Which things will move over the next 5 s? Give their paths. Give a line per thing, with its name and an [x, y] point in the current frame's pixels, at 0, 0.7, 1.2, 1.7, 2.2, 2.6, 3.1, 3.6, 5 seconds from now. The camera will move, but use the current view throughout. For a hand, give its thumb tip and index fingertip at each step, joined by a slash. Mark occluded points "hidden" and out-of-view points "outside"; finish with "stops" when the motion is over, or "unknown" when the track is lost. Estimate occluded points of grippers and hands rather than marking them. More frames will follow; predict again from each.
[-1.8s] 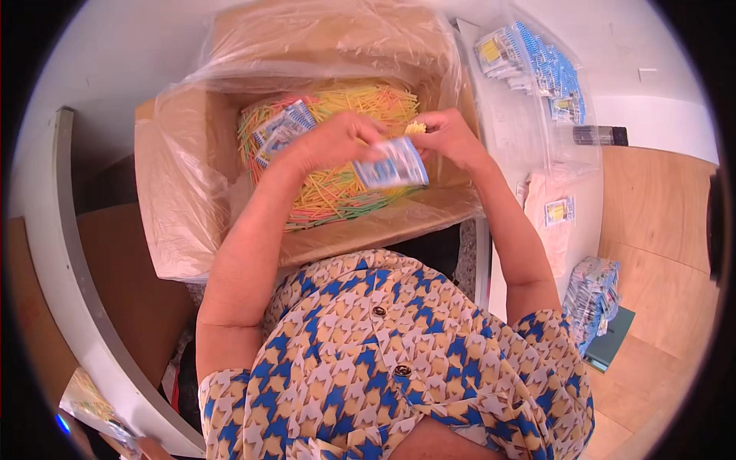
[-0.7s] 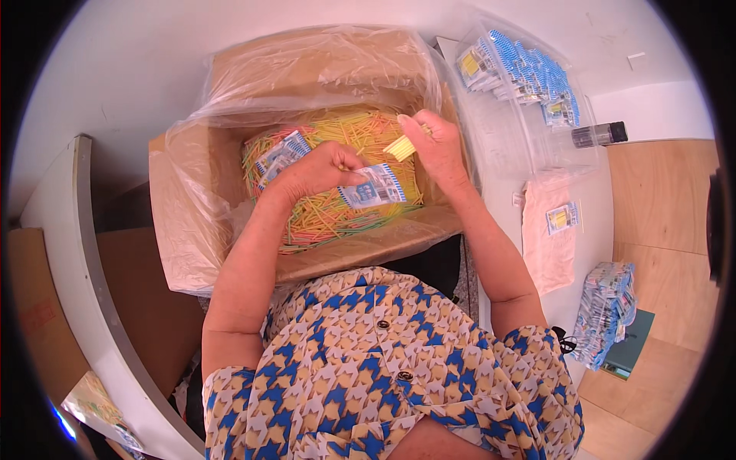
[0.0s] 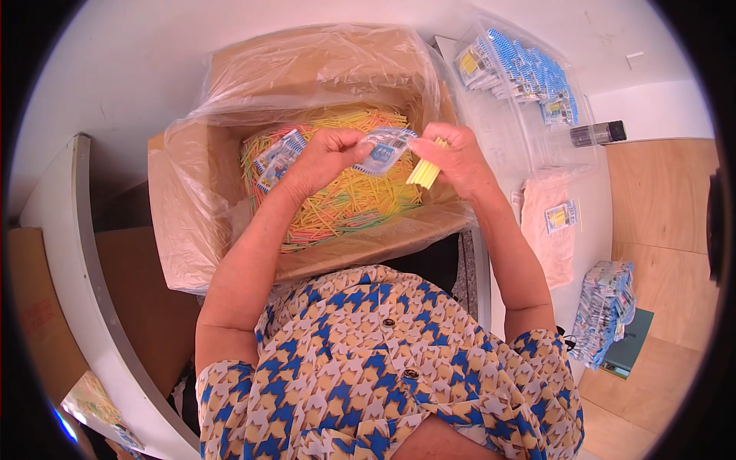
blue-striped plastic packet: [383, 151] [377, 151] [373, 152] [384, 164] [380, 158] [380, 157] [380, 156] [591, 211] [559, 219]
bundle of yellow sticks: [428, 168] [435, 161] [432, 175] [412, 151] [400, 138] [400, 143] [377, 163] hidden hidden
left hand: [373, 149]/[379, 150] [366, 149]/[374, 148] [363, 157]/[366, 157] [372, 166]/[377, 159] [368, 162]/[373, 157] [367, 163]/[372, 156] [367, 157]/[372, 153] [287, 161]/[284, 134] [329, 120]/[336, 120]
right hand: [412, 145]/[424, 155] [422, 131]/[431, 145] [418, 145]/[428, 158] [401, 125]/[415, 139] [388, 115]/[407, 122] [383, 125]/[401, 132] [398, 135]/[409, 119] [604, 207]/[605, 199] [400, 162]/[403, 160]

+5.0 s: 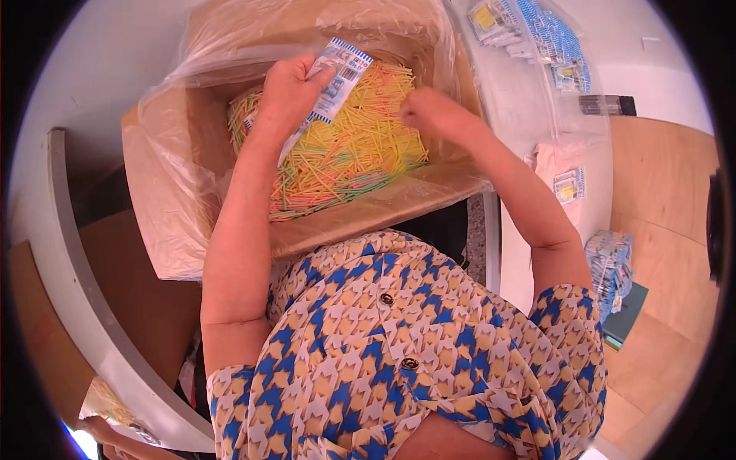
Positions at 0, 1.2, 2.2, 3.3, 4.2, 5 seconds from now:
blue-striped plastic packet: [338, 76] [337, 75] [344, 89] [376, 135] [366, 99] [383, 95]
bundle of yellow sticks: hidden [416, 91] [396, 81] [400, 77] [439, 63] [414, 73]
left hand: [332, 72]/[339, 72] [328, 72]/[329, 71] [339, 89]/[345, 90] [370, 127]/[367, 127] [359, 95]/[364, 99] [370, 106]/[375, 102]
right hand: [408, 117]/[411, 116] [408, 92]/[405, 99] [392, 46]/[390, 72] [373, 75]/[383, 86] [429, 37]/[439, 56] [395, 55]/[412, 66]

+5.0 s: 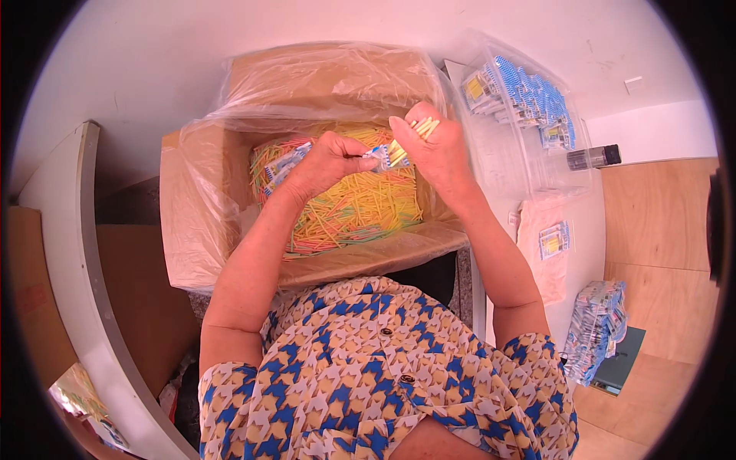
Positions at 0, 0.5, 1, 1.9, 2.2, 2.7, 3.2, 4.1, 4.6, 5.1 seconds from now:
blue-striped plastic packet: [385, 158] [384, 158] [382, 153] [375, 152] [413, 151] [548, 229] [555, 235] stops
bundle of yellow sticks: [412, 139] [415, 141] [382, 146] [371, 164] [414, 162] hidden hidden hidden hidden hidden
left hand: [374, 167]/[378, 164] [376, 159]/[383, 159] [373, 152]/[381, 151] [368, 144]/[380, 149] [359, 143]/[364, 148] [280, 179]/[282, 144] [272, 157]/[276, 151] [329, 121]/[329, 117] [336, 124]/[333, 123] [334, 123]/[330, 123]
right hand: [397, 123]/[411, 133] [387, 143]/[401, 145] [393, 134]/[390, 116] [396, 134]/[397, 127] [449, 156]/[454, 139] [561, 227]/[572, 218] [570, 189]/[582, 180] [361, 188]/[371, 164] [372, 175]/[371, 171] [364, 159]/[372, 153]

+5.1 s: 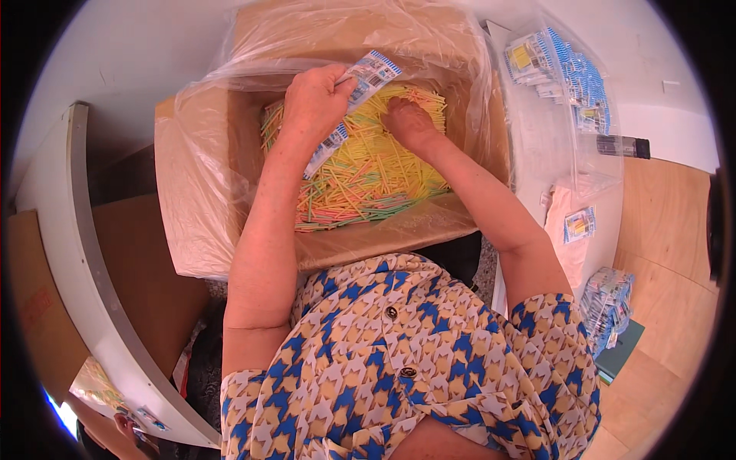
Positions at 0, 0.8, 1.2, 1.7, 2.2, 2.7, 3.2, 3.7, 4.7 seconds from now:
blue-striped plastic packet: [368, 78] [364, 76] [365, 79] [368, 83] [371, 88] [391, 109] [393, 106] [394, 99] [407, 100]
bundle of yellow sticks: hidden [402, 104] [400, 95] [409, 91] [435, 105] [463, 97] [469, 103] [474, 111] [440, 92]
left hand: [353, 82]/[348, 81] [350, 81]/[341, 84] [351, 81]/[343, 84] [354, 84]/[358, 81] [365, 89]/[374, 89] [381, 108]/[388, 106] [380, 105]/[387, 105] [381, 109]/[386, 109] [396, 110]/[402, 104]
right hand: [385, 117]/[394, 110] [395, 92]/[391, 95] [384, 99]/[387, 104] [391, 87]/[397, 96] [425, 79]/[424, 101] [455, 70]/[450, 89] [454, 77]/[453, 96] [459, 86]/[457, 103] [433, 58]/[407, 69]

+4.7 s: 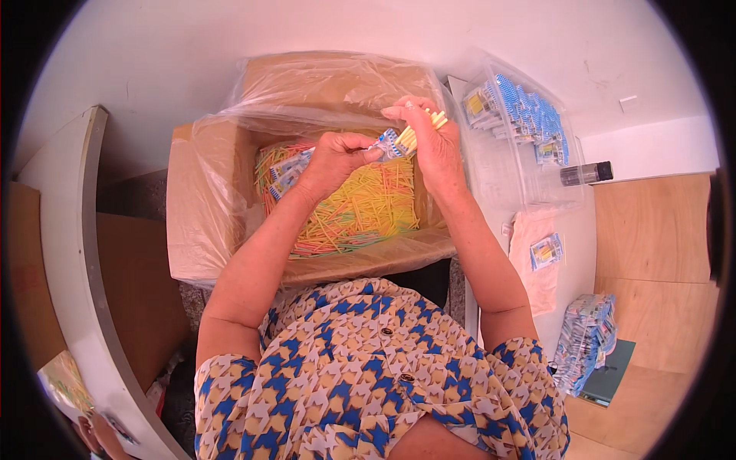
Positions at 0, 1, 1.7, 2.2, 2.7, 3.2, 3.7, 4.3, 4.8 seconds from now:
blue-striped plastic packet: [388, 146] [393, 144] [395, 159] [396, 157] [389, 160] [384, 156] [475, 176] [545, 248] [545, 248]
bundle of yellow sticks: [416, 133] [414, 129] [396, 160] [389, 163] [382, 168] [379, 168] [476, 183] hidden hidden
left hand: [379, 154]/[383, 150] [384, 154]/[388, 149] [380, 158]/[387, 157] [382, 157]/[390, 155] [382, 158]/[390, 161] [376, 148]/[388, 153] [352, 138]/[356, 145] [320, 146]/[317, 142] [326, 120]/[322, 117]
right hand: [411, 105]/[391, 115] [406, 106]/[391, 111] [476, 85]/[419, 95] [412, 129]/[404, 114] [403, 136]/[406, 132] [405, 141]/[406, 132] [507, 184]/[516, 169] [557, 223]/[562, 217] [388, 165]/[393, 164]

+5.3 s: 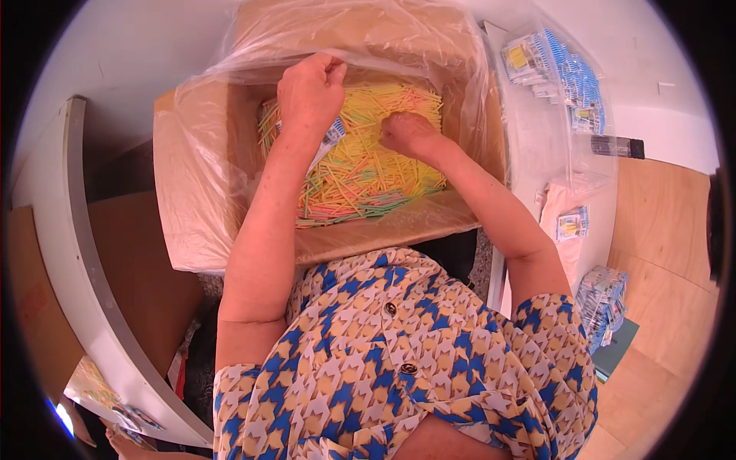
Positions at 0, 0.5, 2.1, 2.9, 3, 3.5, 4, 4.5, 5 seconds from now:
bundle of green and yellow sticks: hidden hidden [399, 121] [367, 110] [377, 117] [383, 136] [391, 130] [383, 121] [389, 126]
left hand: [340, 68]/[337, 65] [351, 66]/[348, 60] [371, 84]/[363, 86] [380, 93]/[395, 112] [390, 103]/[400, 117] [408, 131]/[404, 141] [413, 143]/[406, 142] [394, 112]/[402, 120] [399, 123]/[393, 138]
right hand: [385, 140]/[393, 133] [375, 178]/[388, 166] [393, 127]/[392, 140] [412, 123]/[404, 132] [412, 102]/[398, 105] [389, 98]/[382, 99] [387, 106]/[401, 114] [399, 105]/[405, 117] [403, 104]/[404, 107]

